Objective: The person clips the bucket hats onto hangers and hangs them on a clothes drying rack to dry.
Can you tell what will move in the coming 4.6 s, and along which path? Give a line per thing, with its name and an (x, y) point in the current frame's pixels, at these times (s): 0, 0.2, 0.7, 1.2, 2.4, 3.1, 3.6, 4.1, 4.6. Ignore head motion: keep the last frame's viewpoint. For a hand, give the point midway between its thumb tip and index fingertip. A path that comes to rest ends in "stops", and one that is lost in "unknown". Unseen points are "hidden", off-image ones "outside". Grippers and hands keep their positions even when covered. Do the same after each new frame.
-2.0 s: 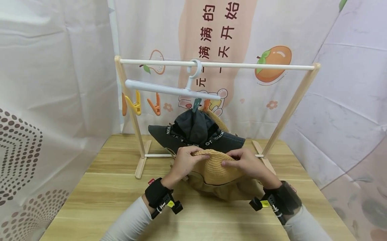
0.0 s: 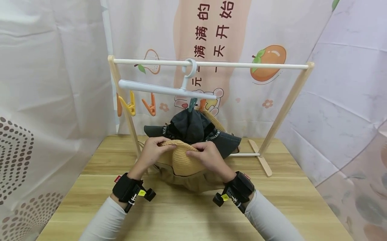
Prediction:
tan straw bucket hat with khaki brim: (184, 165) (183, 164) (179, 161) (176, 158) (174, 152) (171, 148) (172, 147) (170, 145) (169, 144)
left hand: (178, 146) (176, 145) (172, 142) (170, 138) (166, 133) (162, 128) (161, 126) (161, 123) (160, 122)
right hand: (189, 153) (186, 151) (183, 149) (181, 146) (177, 141) (174, 131) (167, 122) (157, 108) (150, 105)

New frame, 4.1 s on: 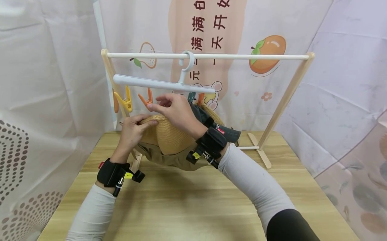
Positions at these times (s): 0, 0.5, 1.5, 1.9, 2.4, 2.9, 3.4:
tan straw bucket hat with khaki brim: (169, 141) (167, 140) (165, 135) (164, 135) (163, 137) (165, 139) hidden
orange clothes clip: (148, 100) (148, 100) (152, 104) (151, 104) (151, 105) (154, 107) hidden
left hand: (158, 119) (158, 118) (154, 113) (152, 112) (152, 114) (154, 116) unknown
right hand: (154, 104) (146, 101) (152, 100) (151, 103) (152, 105) (153, 106) unknown

